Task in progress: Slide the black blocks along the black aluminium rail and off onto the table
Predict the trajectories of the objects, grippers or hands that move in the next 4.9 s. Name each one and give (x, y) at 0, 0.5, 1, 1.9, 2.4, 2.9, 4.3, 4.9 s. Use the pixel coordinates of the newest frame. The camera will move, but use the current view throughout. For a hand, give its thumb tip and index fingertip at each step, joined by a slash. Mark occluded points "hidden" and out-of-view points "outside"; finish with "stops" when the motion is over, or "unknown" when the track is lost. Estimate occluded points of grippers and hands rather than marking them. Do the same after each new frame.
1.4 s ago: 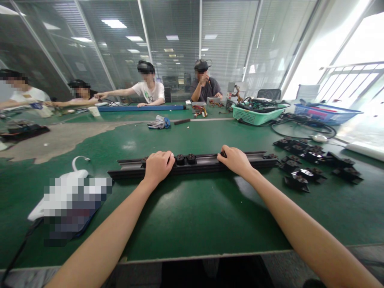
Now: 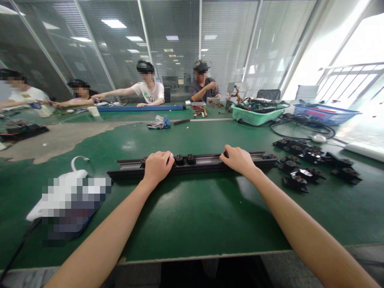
black plastic socket block: (227, 154) (228, 155) (229, 154) (231, 154) (233, 154) (234, 154) (236, 153) (239, 153)
right hand: (223, 154)/(226, 155) (223, 155)/(226, 154) (226, 154)/(228, 154) (226, 156)/(228, 153) (226, 155)/(229, 155) (228, 154)/(230, 155) (230, 154)/(232, 153) (233, 154)/(234, 153)

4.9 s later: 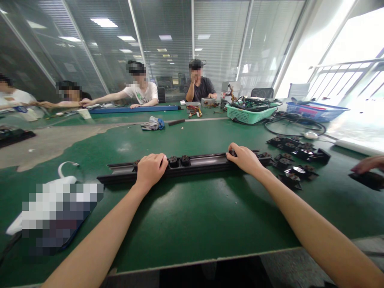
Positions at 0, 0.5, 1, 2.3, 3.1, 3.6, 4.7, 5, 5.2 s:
black plastic socket block: (233, 153) (235, 153) (236, 153) (239, 152) (242, 153) (244, 152) (248, 151) stops
right hand: (228, 154)/(228, 153) (229, 153)/(230, 154) (231, 154)/(232, 153) (235, 153)/(235, 152) (237, 153)/(238, 153) (240, 152)/(240, 153) (244, 151)/(245, 152) stops

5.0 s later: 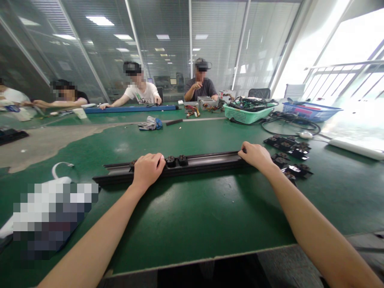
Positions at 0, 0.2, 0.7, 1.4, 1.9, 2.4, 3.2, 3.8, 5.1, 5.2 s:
black plastic socket block: (245, 150) (245, 150) (247, 150) (249, 150) (251, 150) (252, 151) (256, 150) (261, 149) (260, 155) (260, 155)
right hand: (241, 151)/(243, 151) (241, 151)/(244, 151) (243, 151)/(245, 151) (246, 151)/(249, 150) (247, 151)/(250, 150) (248, 152)/(249, 149) (249, 151)/(251, 150) (255, 151)/(256, 150) (263, 143)/(262, 144) (254, 143)/(253, 143)

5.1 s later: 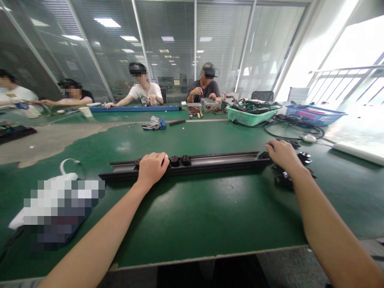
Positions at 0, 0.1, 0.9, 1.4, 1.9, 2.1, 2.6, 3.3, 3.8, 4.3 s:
right hand: (266, 145)/(265, 146) (258, 144)/(256, 145) (182, 160)/(183, 158) (182, 161)/(183, 159) (183, 160)/(184, 158) (184, 161)/(185, 159) (183, 161)/(184, 158) (185, 160)/(188, 159) stops

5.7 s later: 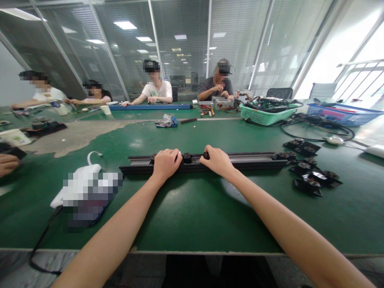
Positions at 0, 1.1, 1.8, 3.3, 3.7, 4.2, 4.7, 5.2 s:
black plastic socket block: (206, 156) (208, 156) (208, 155) (210, 156) (212, 155) (213, 155) (214, 155) (216, 155)
right hand: (203, 157)/(205, 155) (202, 159)/(205, 155) (202, 157)/(206, 156) (205, 157)/(208, 156) (205, 157)/(208, 156) (206, 157)/(210, 155) (208, 156)/(212, 155) (210, 156)/(213, 155)

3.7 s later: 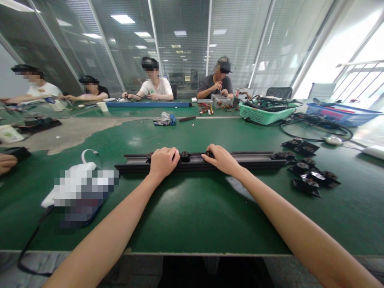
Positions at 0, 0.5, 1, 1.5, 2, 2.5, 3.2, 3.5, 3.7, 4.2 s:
black plastic socket block: (210, 154) (211, 154) (213, 154) (214, 154) (215, 154) stops
right hand: (203, 156)/(207, 155) (204, 156)/(208, 154) (206, 155)/(210, 154) (209, 155)/(212, 154) (210, 155)/(213, 154) (210, 155)/(213, 154) stops

